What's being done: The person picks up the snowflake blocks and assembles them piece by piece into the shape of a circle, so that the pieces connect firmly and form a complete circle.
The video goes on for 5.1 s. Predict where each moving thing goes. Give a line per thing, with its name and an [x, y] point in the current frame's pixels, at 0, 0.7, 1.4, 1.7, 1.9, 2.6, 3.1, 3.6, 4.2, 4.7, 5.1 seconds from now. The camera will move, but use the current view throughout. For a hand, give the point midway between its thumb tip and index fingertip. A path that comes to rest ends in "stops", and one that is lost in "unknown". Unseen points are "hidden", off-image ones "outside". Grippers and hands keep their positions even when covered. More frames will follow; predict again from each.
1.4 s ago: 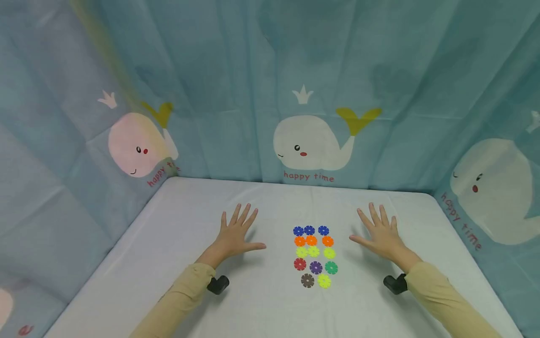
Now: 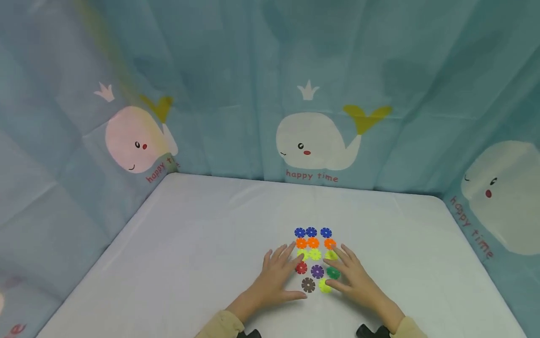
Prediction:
brown snowflake block: [308, 284] [309, 287] [304, 274] [304, 273] [305, 274] [304, 272] hidden hidden hidden hidden hidden
yellow snowflake block: [325, 285] [328, 285] [316, 270] [314, 271] [314, 273] [311, 273] [305, 268] [295, 262] [294, 264] stops
left hand: [299, 277] [304, 292] [297, 277] [299, 276] [299, 277] [298, 277] [295, 270] [285, 265] stops
right hand: [320, 273] [318, 287] [312, 268] [312, 270] [313, 270] [309, 275] [307, 272] [296, 270] stops

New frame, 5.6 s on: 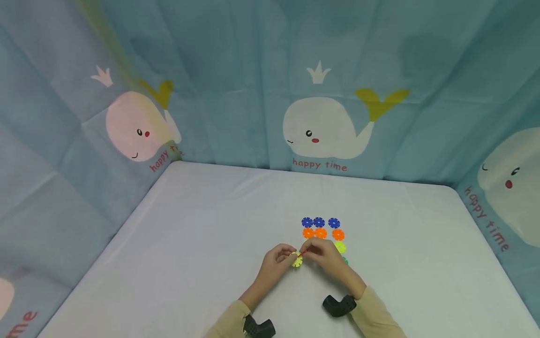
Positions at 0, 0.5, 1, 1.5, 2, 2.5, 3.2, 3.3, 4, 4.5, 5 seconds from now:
brown snowflake block: hidden hidden [285, 267] [290, 269] [291, 270] [286, 270] [286, 273] [287, 273] [290, 278] stops
yellow snowflake block: [310, 244] [310, 244] [310, 245] [312, 245] [305, 245] [305, 248] [302, 250] stops
orange snowflake block: [309, 233] [309, 233] [309, 233] [309, 233] [309, 233] [309, 233] [309, 233] [309, 233] [306, 240] [310, 241] [310, 246]
right hand: [298, 255] [297, 248] [305, 251] [306, 248] [302, 247] [302, 249] [299, 253] [299, 252] [303, 245] stops

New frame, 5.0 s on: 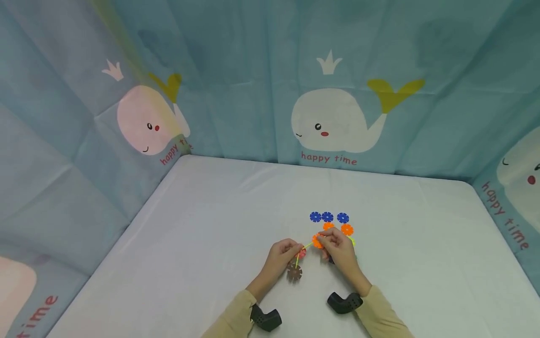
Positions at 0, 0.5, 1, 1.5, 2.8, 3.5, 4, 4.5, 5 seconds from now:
brown snowflake block: [294, 273] [294, 274] [292, 274] [301, 286] stops
yellow snowflake block: [297, 262] [297, 263] [295, 264] [300, 275] stops
red snowflake block: [301, 253] [302, 256] [299, 257] [297, 265] stops
orange snowflake block: [318, 241] [317, 244] [312, 245] [304, 244] [302, 242] [304, 244] stops
blue snowflake block: [315, 217] [315, 217] [315, 217] [315, 217] [313, 224] [316, 243] stops
right hand: [315, 239] [313, 242] [309, 242] [302, 240] [312, 225] [313, 246] stops

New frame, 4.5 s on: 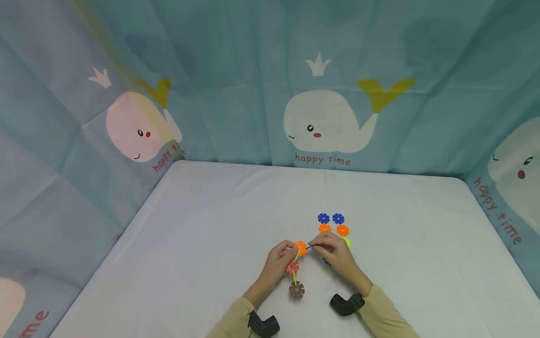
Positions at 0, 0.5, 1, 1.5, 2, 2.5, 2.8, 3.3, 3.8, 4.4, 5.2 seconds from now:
purple snowflake block: [327, 261] [327, 261] [327, 261] [327, 261] [328, 258] [320, 243] stops
right hand: [308, 249] [308, 249] [308, 253] [308, 249] [321, 262] [318, 244] stops

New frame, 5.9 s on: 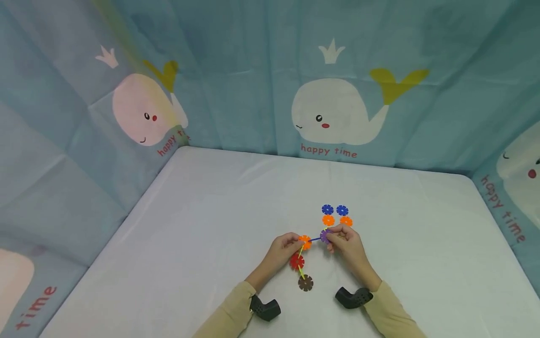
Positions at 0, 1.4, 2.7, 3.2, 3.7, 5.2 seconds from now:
brown snowflake block: [305, 283] [317, 294] [324, 291] stops
yellow snowflake block: [301, 272] [309, 287] [314, 286] stops
red snowflake block: [297, 262] [300, 279] [305, 279] [304, 282] [302, 277] [305, 277]
yellow snowflake block: [301, 252] [299, 268] [300, 269] [300, 272] [299, 267] [301, 267]
orange snowflake block: [305, 242] [299, 257] stops
blue snowflake block: [315, 239] hidden [302, 249] stops
purple snowflake block: [326, 237] [310, 241] [308, 240] [307, 244] [305, 238] [306, 238]
yellow snowflake block: [330, 230] [330, 230] [319, 240] [317, 244] [315, 236] [316, 235]
orange snowflake block: [328, 221] [328, 221] [328, 221] [328, 221] [325, 226] [324, 234]
right hand: [323, 235] [310, 242] [316, 242] [314, 245] [320, 234] [321, 233]

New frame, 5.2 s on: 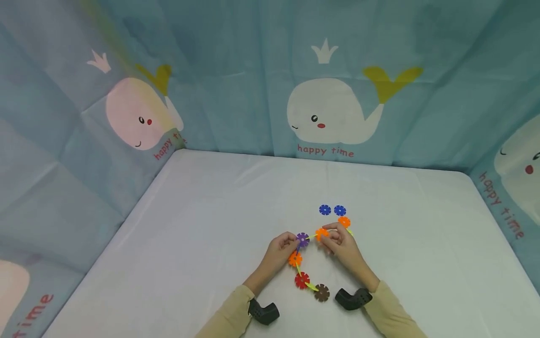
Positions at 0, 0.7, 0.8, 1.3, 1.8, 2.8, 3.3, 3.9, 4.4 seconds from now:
brown snowflake block: [321, 292] [323, 293] [324, 294] [326, 297] [328, 305] [331, 305] [332, 304] [332, 305] [335, 310]
yellow snowflake block: [311, 286] [312, 289] [313, 290] [316, 294] [317, 304] [320, 303] [321, 304] [321, 305] [324, 309]
red snowflake block: [302, 280] [302, 283] [303, 284] [305, 290] [305, 300] [309, 300] [310, 302] [310, 304] [311, 308]
yellow snowflake block: [298, 269] [297, 273] [298, 274] [299, 279] [299, 292] [301, 292] [301, 292] [301, 294] [303, 299]
orange snowflake block: [295, 259] [294, 263] [295, 264] [294, 269] [293, 281] [294, 281] [294, 283] [294, 285] [296, 289]
blue snowflake block: [298, 250] [298, 252] [298, 253] [296, 260] [293, 271] [294, 272] [294, 272] [294, 274] [296, 278]
purple snowflake block: [303, 239] [303, 243] [303, 244] [301, 249] [296, 261] [295, 261] [295, 263] [295, 264] [296, 267]
yellow snowflake block: [312, 237] [312, 241] [312, 242] [307, 243] [302, 250] [299, 250] [299, 251] [301, 253] [302, 256]
orange snowflake block: [321, 235] [322, 237] [322, 238] [315, 236] [308, 243] [304, 242] [304, 243] [306, 245] [306, 249]
blue snowflake block: [325, 209] [325, 209] [325, 209] [325, 209] [325, 209] [317, 237] [317, 242] [318, 243] [318, 247]
right hand: [318, 234] [319, 240] [318, 240] [311, 240] [308, 241] [315, 239] [313, 245] [312, 247] [313, 251]

